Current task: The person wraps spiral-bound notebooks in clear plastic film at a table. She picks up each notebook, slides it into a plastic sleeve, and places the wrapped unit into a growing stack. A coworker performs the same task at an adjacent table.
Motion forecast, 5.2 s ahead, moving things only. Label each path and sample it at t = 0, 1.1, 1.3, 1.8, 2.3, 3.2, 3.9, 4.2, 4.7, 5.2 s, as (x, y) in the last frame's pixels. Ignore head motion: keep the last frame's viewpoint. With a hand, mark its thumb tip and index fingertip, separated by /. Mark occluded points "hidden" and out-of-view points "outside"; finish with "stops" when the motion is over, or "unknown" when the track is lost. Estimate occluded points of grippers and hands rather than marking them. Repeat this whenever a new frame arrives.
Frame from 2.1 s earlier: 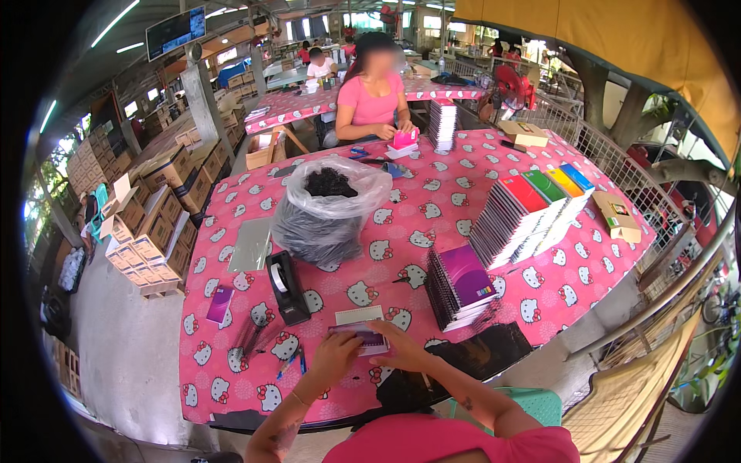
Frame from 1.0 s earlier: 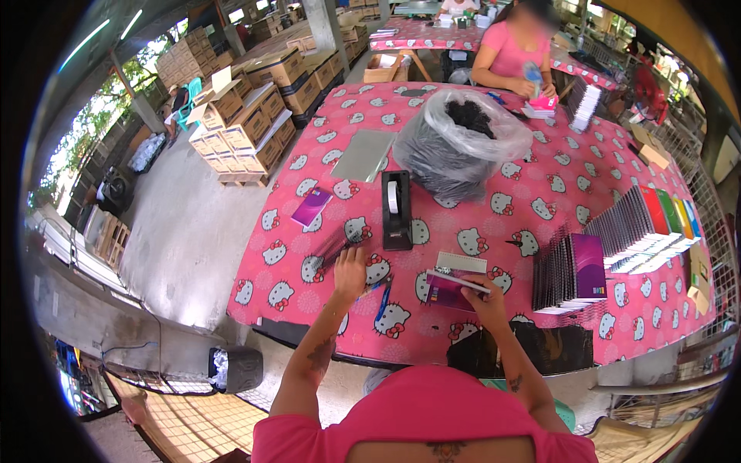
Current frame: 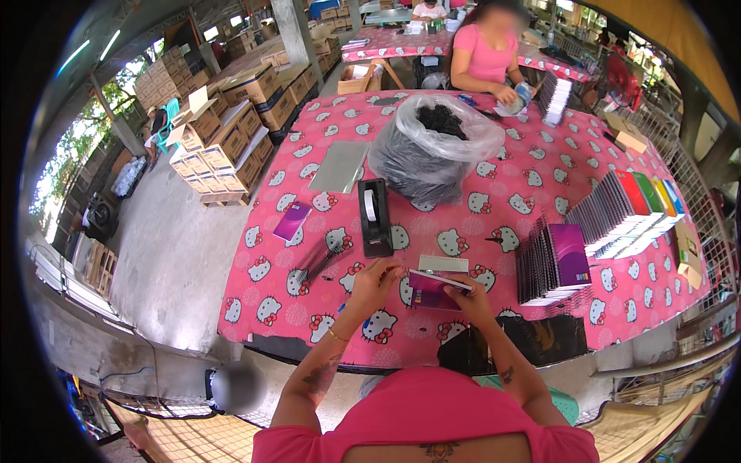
purple notebook: (439, 285) (444, 282) (446, 281) (454, 277) (454, 281) (457, 284) (492, 287) (583, 242) (555, 252) (573, 252)
purple notebook: hidden hidden hidden hidden hidden hidden hidden (541, 295) (541, 295) (480, 290)
black spiral binding coil: (397, 274) (418, 268) (422, 263) (433, 260) (434, 265) (441, 275) (488, 280) (593, 247) (528, 252) (556, 253)
left hand: (400, 270)/(399, 264) (434, 305)/(426, 268) (435, 306)/(428, 267) (453, 307)/(444, 260) (466, 312)/(463, 273) (456, 287)/(460, 276) (488, 288)/(493, 274) (589, 229)/(593, 206) (524, 253)/(525, 235) (438, 312)/(443, 298)
right hand: (446, 289)/(444, 278) (456, 282)/(456, 269) (451, 285)/(450, 269) (455, 286)/(455, 264) (454, 290)/(452, 270) (467, 290)/(466, 277) (512, 277)/(520, 266) (593, 251)/(595, 224) (567, 254)/(574, 239) (460, 316)/(466, 283)

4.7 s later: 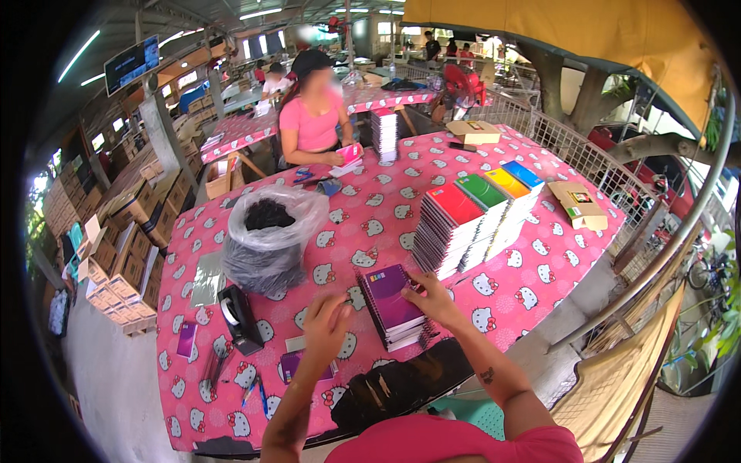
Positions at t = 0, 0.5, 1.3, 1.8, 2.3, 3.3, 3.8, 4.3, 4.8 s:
purple notebook: (296, 366) (293, 368) (273, 366) (230, 346) (271, 364) (274, 367) (275, 367) (274, 366) (268, 366)
black spiral binding coil: hidden hidden hidden hidden hidden (267, 375) (271, 365) (269, 364) (273, 359)
left hand: (350, 314)/(343, 299) (317, 384)/(314, 372) (283, 367)/(269, 343) (273, 349)/(269, 336) (292, 375)/(276, 352) (274, 374)/(273, 366) (271, 361)/(271, 364) (273, 361)/(277, 366) (284, 367)/(280, 357)
right hand: (403, 294)/(409, 275) (326, 384)/(316, 356) (318, 362)/(315, 353) (313, 347)/(320, 322) (320, 364)/(316, 351) stops

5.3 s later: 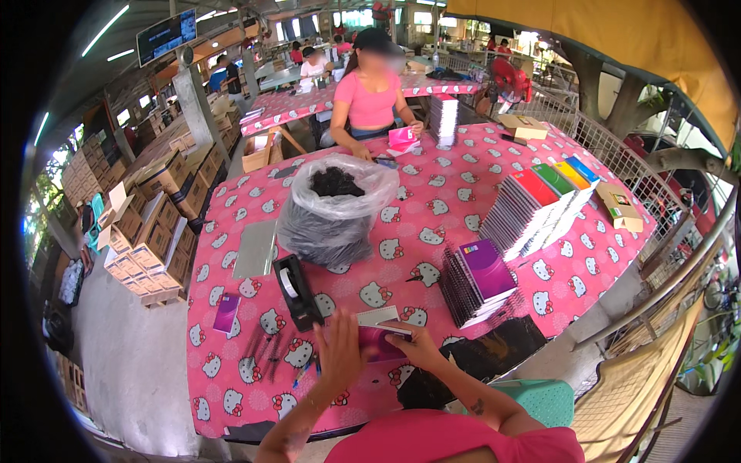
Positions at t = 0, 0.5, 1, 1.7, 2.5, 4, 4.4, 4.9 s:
purple notebook: (380, 337) (380, 340) (381, 336) (378, 343) (387, 340) (485, 268) stops
purple notebook: hidden hidden hidden hidden hidden (394, 344) (379, 342) (379, 340)
pile of unbound purple notebooks: (380, 328) (380, 328) (380, 328) (380, 328) (380, 328) (384, 334) (376, 331) (384, 344)
black spiral binding coil: (353, 328) (360, 332) (370, 328) (365, 336) (359, 339) (468, 277) stops
left hand: (378, 353)/(354, 323) (382, 346)/(357, 312) (395, 341)/(370, 306) (394, 360)/(385, 334) (390, 344)/(388, 333) (393, 347)/(395, 329) (383, 361)/(382, 341) (377, 346)/(372, 343)
right hand: (387, 338)/(380, 325) (387, 346)/(380, 332) (382, 345)/(376, 329) (386, 350)/(380, 335) (394, 348)/(391, 330) (508, 321)/(520, 288) (397, 326)/(394, 311) (395, 340)/(396, 320)

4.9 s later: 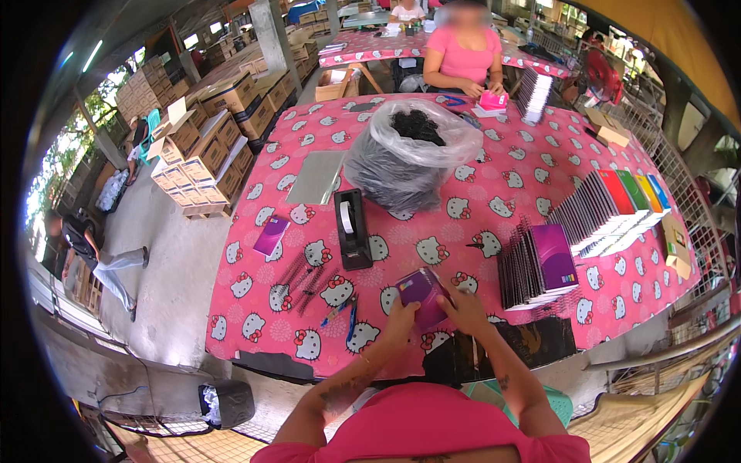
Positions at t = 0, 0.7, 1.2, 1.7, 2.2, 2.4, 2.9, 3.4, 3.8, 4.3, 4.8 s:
purple notebook: (423, 297) (431, 272) (440, 274) (432, 269) (429, 271) (429, 271) (429, 270) (429, 269) (435, 267) (435, 274) (441, 277)
pile of unbound purple notebooks: (425, 302) (431, 282) (430, 291) stops
black spiral binding coil: hidden hidden hidden hidden (333, 265) (382, 267) (386, 259) (395, 251) (408, 247) (416, 252) (426, 258)
left hand: (417, 303)/(412, 298) (417, 298)/(429, 280) (417, 274)/(429, 257) (380, 276)/(377, 256) (342, 276)/(343, 266) (388, 274)/(390, 264) (392, 263)/(393, 252) (405, 266)/(403, 248) (422, 273)/(409, 234) (433, 269)/(420, 224) (448, 258)/(430, 213)
right hand: (438, 302)/(444, 281) (426, 328)/(428, 309) (443, 279)/(450, 263) (442, 278)/(442, 268) (438, 280)/(437, 269) (435, 278)/(434, 267) (435, 277)/(432, 267) (435, 278)/(432, 266) (438, 273)/(437, 261) (435, 281)/(433, 269) (440, 280)/(436, 270)

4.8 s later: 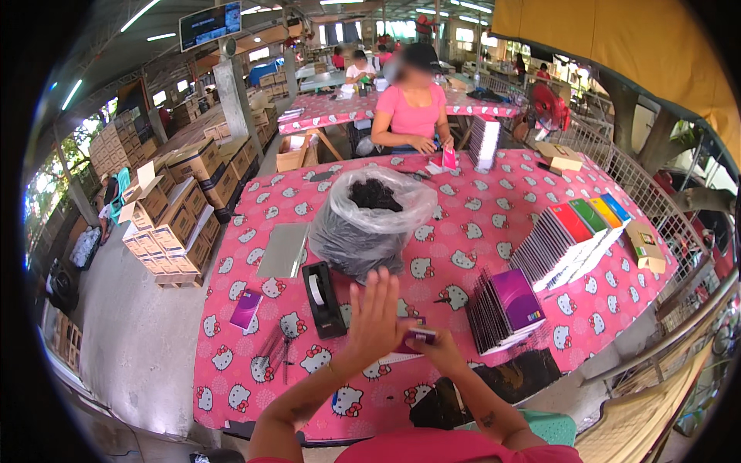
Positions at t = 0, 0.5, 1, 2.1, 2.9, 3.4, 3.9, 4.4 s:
purple notebook: (411, 337) (411, 328) (400, 330) (422, 334) (511, 299) (518, 297) stops
purple notebook: (394, 342) (394, 342) (394, 342) (394, 342) (394, 342) (397, 334) (400, 338) (405, 330)
black spiral binding coil: (394, 323) (402, 321) (394, 322) (416, 325) (491, 306) (502, 303) stops
left hand: (414, 319)/(392, 280) (420, 337)/(407, 302) (413, 351)/(408, 325) (415, 337)/(415, 324) (494, 302)/(477, 289) (399, 349)/(399, 331) (390, 357)/(400, 341) (387, 330)/(393, 316)
right hand: (411, 340)/(406, 331) (408, 333)/(403, 321) (405, 336)/(400, 325) (433, 336)/(441, 320) (526, 291)/(523, 274) (620, 296)/(636, 261) (412, 357)/(420, 319) (418, 350)/(437, 315)

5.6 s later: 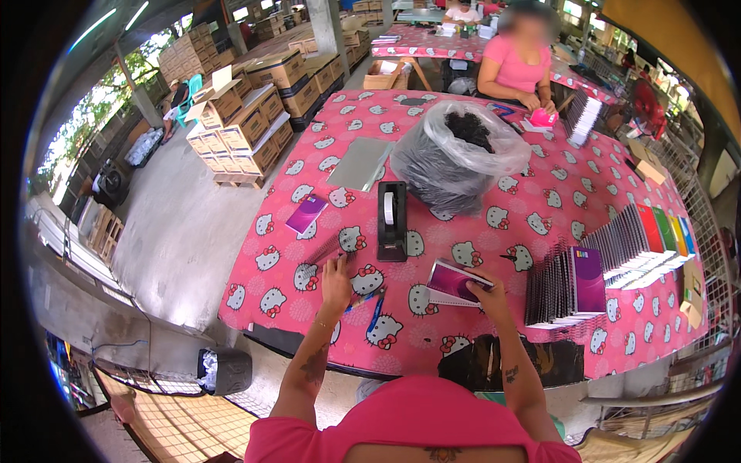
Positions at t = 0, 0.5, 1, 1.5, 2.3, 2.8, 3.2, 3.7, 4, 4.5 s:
purple notebook: (460, 281) (459, 281) (460, 282) (459, 280) (461, 280) (459, 278) (462, 278) (460, 277) (465, 271) (480, 270)
black spiral binding coil: (338, 260) (414, 270) (420, 263) (420, 265) (432, 258) (440, 260) (439, 261) (434, 258) (436, 257) (453, 259)
left hand: (345, 268)/(342, 252) (418, 277)/(423, 265) (423, 268)/(428, 259) (438, 268)/(439, 260) (447, 269)/(447, 261) (445, 266)/(445, 260) (440, 271)/(442, 262) (440, 276)/(440, 256) (448, 268)/(445, 240) (473, 288)/(453, 238)

